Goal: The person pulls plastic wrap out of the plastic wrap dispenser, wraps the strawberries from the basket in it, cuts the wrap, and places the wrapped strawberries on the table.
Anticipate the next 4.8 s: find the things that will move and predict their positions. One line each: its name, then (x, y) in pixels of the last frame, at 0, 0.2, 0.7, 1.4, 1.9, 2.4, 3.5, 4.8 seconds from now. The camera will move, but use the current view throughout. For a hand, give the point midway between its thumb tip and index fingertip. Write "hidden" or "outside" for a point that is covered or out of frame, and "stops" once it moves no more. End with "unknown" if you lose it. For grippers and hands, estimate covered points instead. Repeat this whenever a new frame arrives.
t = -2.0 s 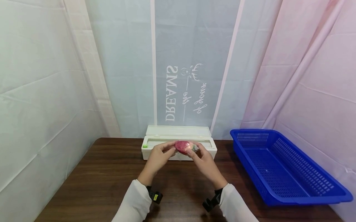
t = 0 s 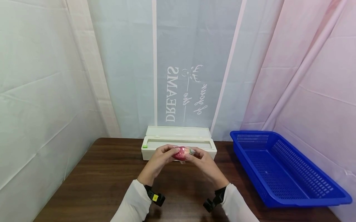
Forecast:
left hand: (182, 151) (181, 150) (183, 150) (186, 154) (186, 154) (186, 155) (185, 157) (185, 161)
right hand: (188, 153) (189, 152) (188, 153) (191, 157) (195, 164) (195, 164) (190, 154) (189, 156)

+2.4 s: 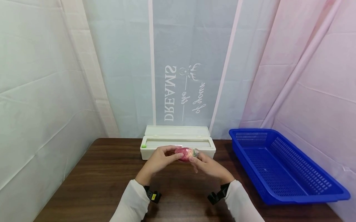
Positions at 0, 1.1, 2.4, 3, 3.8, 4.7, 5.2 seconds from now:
plastic-wrapped red strawberry: (185, 154) (184, 154) (181, 156) (184, 154) (184, 160) (182, 171) (181, 172)
left hand: (185, 154) (184, 156) (184, 160) (184, 154) (185, 163) (179, 175) (178, 176)
right hand: (194, 163) (189, 153) (188, 155) (189, 156) (187, 163) (185, 173) (185, 175)

